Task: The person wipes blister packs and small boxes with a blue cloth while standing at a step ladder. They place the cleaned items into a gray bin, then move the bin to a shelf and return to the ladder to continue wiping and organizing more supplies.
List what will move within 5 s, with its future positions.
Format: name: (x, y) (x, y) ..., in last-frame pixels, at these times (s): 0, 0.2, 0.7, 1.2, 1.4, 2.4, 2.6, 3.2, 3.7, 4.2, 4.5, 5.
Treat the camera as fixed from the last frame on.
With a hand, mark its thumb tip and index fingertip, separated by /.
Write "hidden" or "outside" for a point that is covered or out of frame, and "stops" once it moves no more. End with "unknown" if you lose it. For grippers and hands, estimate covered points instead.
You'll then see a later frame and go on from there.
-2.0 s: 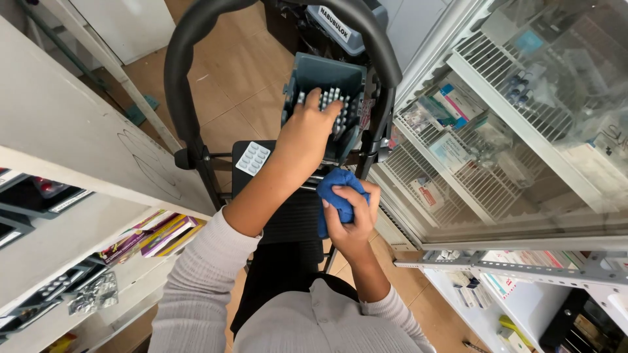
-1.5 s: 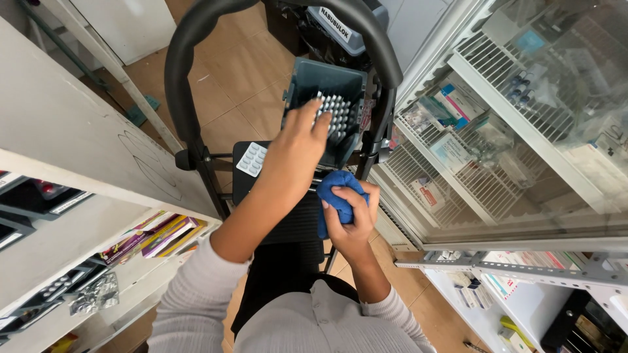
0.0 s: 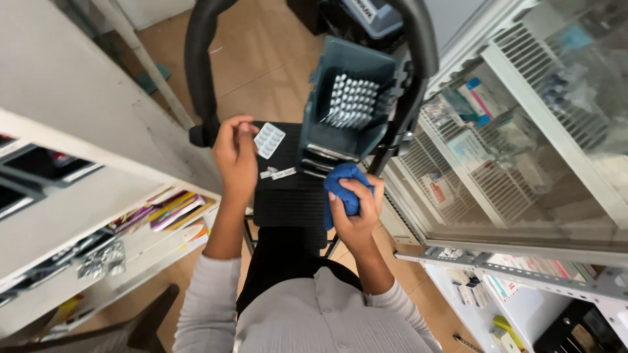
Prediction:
blue cloth: (343, 189) (328, 185) (316, 188) (291, 192) (318, 175) (299, 206) (322, 190) (314, 190) (291, 217) (292, 226) (313, 190) (367, 208)
silver blister pack: (269, 140) (266, 136) (261, 125) (297, 163) (278, 195) (276, 190) (275, 217) (279, 207) (276, 198) (281, 202) (280, 207) (287, 154)
left hand: (246, 125)/(250, 120) (266, 143)/(257, 128) (271, 129)/(253, 111) (242, 188)/(295, 153) (248, 211)/(290, 159) (247, 193)/(298, 155) (245, 204)/(304, 163) (257, 203)/(305, 162) (236, 194)/(307, 153) (239, 200)/(311, 158) (255, 190)/(306, 171) (309, 155)/(283, 95)
right hand: (333, 192)/(343, 183) (315, 189)/(323, 178) (305, 195)/(311, 181) (282, 207)/(279, 192) (307, 182)/(309, 168) (284, 211)/(288, 206) (312, 190)/(321, 183) (301, 190)/(309, 185) (280, 222)/(284, 223) (275, 231)/(288, 231) (301, 192)/(306, 187) (359, 212)/(384, 207)

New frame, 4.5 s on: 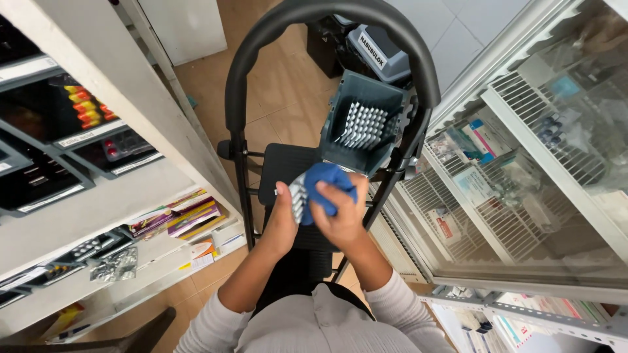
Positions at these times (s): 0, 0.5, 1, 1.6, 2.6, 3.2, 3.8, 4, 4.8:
blue cloth: (328, 189) (375, 211) (374, 213) (370, 207) (361, 206) (359, 206) (360, 206) (358, 206) (354, 207)
silver blister pack: (298, 198) (308, 141) (362, 107) (362, 102) (354, 104) (354, 108) (353, 112) stops
left hand: (277, 184)/(321, 176) (329, 150)/(311, 102) (360, 116)/(365, 74) (348, 123)/(351, 98) (348, 130)/(352, 121) (342, 130)/(354, 122) (348, 140)/(350, 115) (345, 136)/(343, 122) (344, 137)/(339, 127)
right hand: (316, 193)/(322, 184) (367, 215)/(390, 210) (360, 215)/(381, 208) (356, 212)/(375, 201) (349, 211)/(366, 198) (348, 211)/(363, 199) (348, 210)/(364, 197) (347, 210)/(362, 197) (343, 212)/(357, 198)

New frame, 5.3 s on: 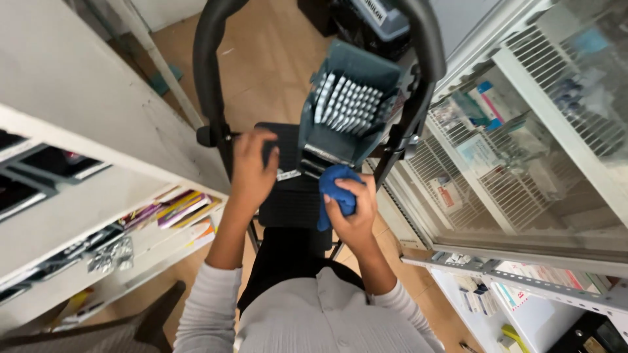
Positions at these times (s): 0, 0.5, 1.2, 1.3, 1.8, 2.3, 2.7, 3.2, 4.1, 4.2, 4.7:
blue cloth: (339, 190) (334, 188) (309, 186) (305, 187) (299, 194) (331, 188) (322, 186) (309, 193) (374, 179) (373, 184) (357, 189)
short cut blister strip: (289, 175) (289, 168) hidden hidden hidden (303, 189) hidden hidden (329, 154) (340, 140) (328, 136)
left hand: (274, 150)/(272, 139) (287, 174)/(286, 166) (286, 182)/(299, 171) (274, 183)/(296, 170) (284, 186)/(293, 166) (293, 191)/(297, 186) (298, 192)/(304, 177) (289, 186)/(301, 178) (311, 157)/(325, 146) (324, 140)/(338, 129) (282, 142)/(287, 133)
right hand: (328, 194)/(341, 181) (323, 192)/(335, 179) (299, 194)/(304, 181) (295, 196)/(299, 180) (292, 200)/(294, 186) (329, 189)/(339, 167) (312, 191)/(324, 172) (297, 200)/(305, 188) (369, 178)/(388, 168) (367, 182)/(385, 173) (349, 189)/(366, 179)

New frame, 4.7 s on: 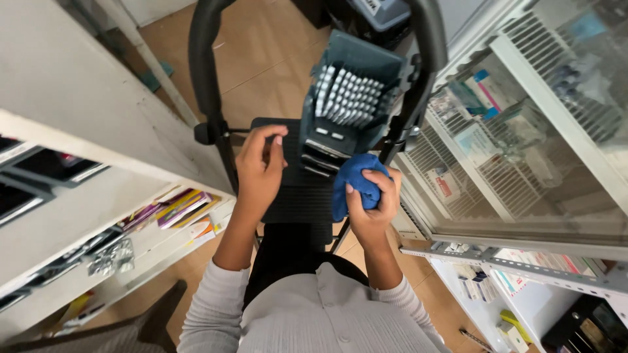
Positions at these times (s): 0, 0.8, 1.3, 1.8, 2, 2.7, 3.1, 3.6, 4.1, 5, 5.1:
blue cloth: (358, 183) (339, 187) (326, 187) (320, 192) (334, 186) (345, 183) (323, 185) (331, 194) (326, 192) (320, 200) (328, 195)
small cut blister piece: hidden (289, 158) (292, 167) (296, 178) (298, 183) (292, 177) (289, 176) hidden hidden hidden hidden
left hand: (280, 139)/(285, 130) (280, 162)/(286, 153) (297, 193)/(299, 179) (294, 188)/(289, 164) (292, 185)/(282, 165) (284, 178)/(273, 171) (277, 176)/(268, 175) (306, 188)/(304, 184) (302, 187)/(295, 183) (296, 181)/(299, 175) (304, 186)/(306, 180)
right hand: (350, 184)/(367, 173) (328, 190)/(341, 177) (314, 193)/(329, 178) (312, 200)/(318, 185) (322, 190)/(333, 174) (336, 186)/(347, 173) (314, 198)/(315, 182) (317, 199)/(330, 183) (316, 198)/(331, 179) (310, 207)/(315, 191) (317, 199)/(324, 184)

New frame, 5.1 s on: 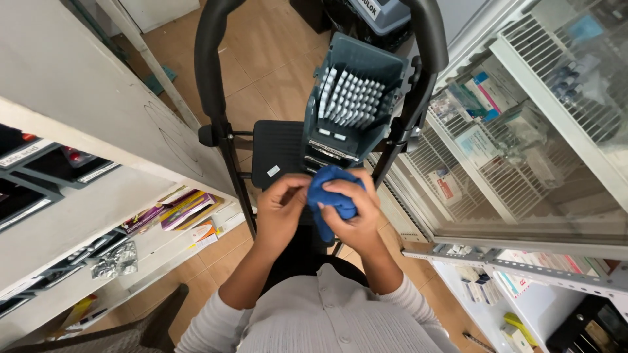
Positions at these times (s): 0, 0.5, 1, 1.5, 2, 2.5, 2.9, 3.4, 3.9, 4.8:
blue cloth: (333, 196) (336, 201) (383, 196) (356, 196) (336, 194) (340, 189) (344, 193) (344, 205) (334, 192) (383, 188)
small cut blister piece: (273, 171) (273, 171) (273, 171) (274, 169) (275, 168) (286, 172) (298, 176) (316, 183) (323, 172) (339, 148)
left hand: (308, 187)/(311, 182) (316, 181)/(318, 176) (343, 151)/(346, 146) (281, 147)/(286, 136) (276, 168)/(278, 161) (313, 195)/(317, 189) (320, 196)/(325, 190) (310, 185)/(314, 176) (308, 192)/(310, 176) (328, 157)/(336, 146)
right hand: (322, 201)/(329, 185) (326, 206)/(334, 193) (380, 198)/(400, 188) (349, 198)/(364, 187) (327, 196)/(339, 183) (333, 190)/(341, 179) (335, 197)/(345, 186) (333, 207)/(349, 199) (320, 197)/(331, 184) (375, 187)/(393, 179)

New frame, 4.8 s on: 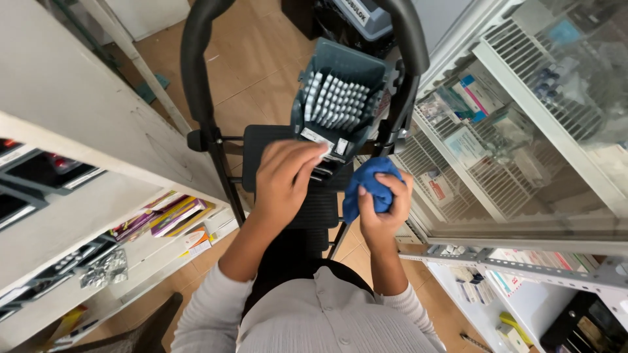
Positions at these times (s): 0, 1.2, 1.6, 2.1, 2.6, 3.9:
blue cloth: (371, 186) (347, 198) (344, 200) hidden hidden hidden
silver blister pack: (312, 96) (312, 96) (304, 109) (286, 144) (163, 195) hidden
short cut blister strip: (315, 136) (315, 136) (320, 146) (303, 189) (180, 259) outside
small cut blister piece: (341, 146) (341, 146) (342, 147) (328, 189) (213, 256) hidden
small cut blister piece: (325, 148) (340, 131) (339, 138) (330, 170) (275, 203) outside
bunch of silver blister packs: (341, 103) (341, 103) (332, 107) (317, 141) (197, 190) outside
stack of gray bins labeled Calcium Carbonate: (339, 109) (337, 109) (333, 114) (324, 143) (267, 164) outside
left hand: (315, 157)/(321, 146) (298, 161)/(289, 157) (299, 175)/(290, 172) (283, 207)/(272, 205) (217, 259)/(206, 248) outside
right hand: (363, 186)/(380, 178) (338, 186)/(341, 177) (328, 181)/(343, 174) (326, 205)/(345, 211) (287, 239)/(305, 242) outside

